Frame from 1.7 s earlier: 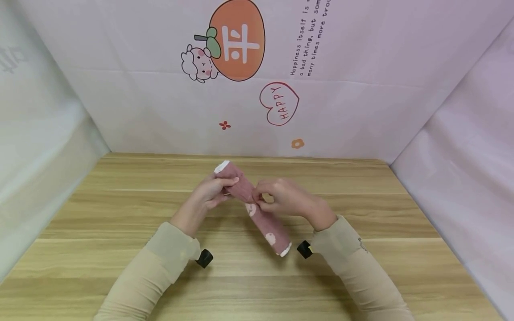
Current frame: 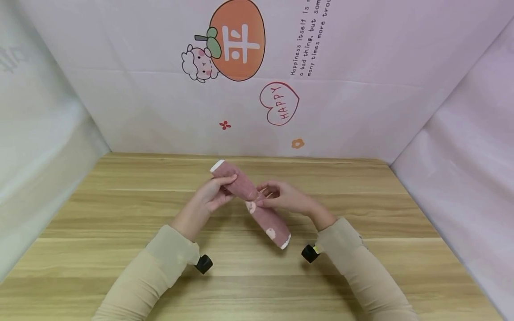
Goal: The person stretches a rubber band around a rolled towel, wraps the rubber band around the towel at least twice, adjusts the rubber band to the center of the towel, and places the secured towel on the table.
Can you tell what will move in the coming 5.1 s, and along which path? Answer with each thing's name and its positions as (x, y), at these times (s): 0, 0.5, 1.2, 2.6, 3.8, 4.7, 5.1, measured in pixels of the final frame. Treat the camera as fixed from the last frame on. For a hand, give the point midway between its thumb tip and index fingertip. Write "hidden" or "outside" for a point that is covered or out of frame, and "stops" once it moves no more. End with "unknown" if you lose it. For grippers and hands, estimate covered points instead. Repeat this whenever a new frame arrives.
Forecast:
left hand: (241, 175) (243, 180) (244, 179) (249, 186) (254, 184) stops
right hand: (262, 197) (263, 198) (263, 192) (261, 195) (268, 201) (274, 201) (272, 200)

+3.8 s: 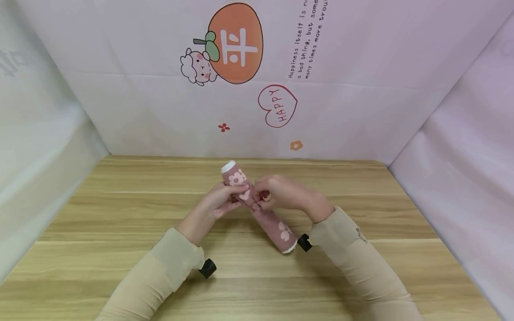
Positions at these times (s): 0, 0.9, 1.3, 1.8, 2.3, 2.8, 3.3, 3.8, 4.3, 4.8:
rolled pink floral towel: (258, 207) (258, 205) (259, 207) (259, 210) (259, 211) (259, 210) (260, 209) (257, 207) (255, 197) (254, 195)
left hand: (253, 186) (252, 183) (254, 186) (258, 189) (257, 187) (257, 187) (255, 187) (252, 184) (244, 177) (239, 176)

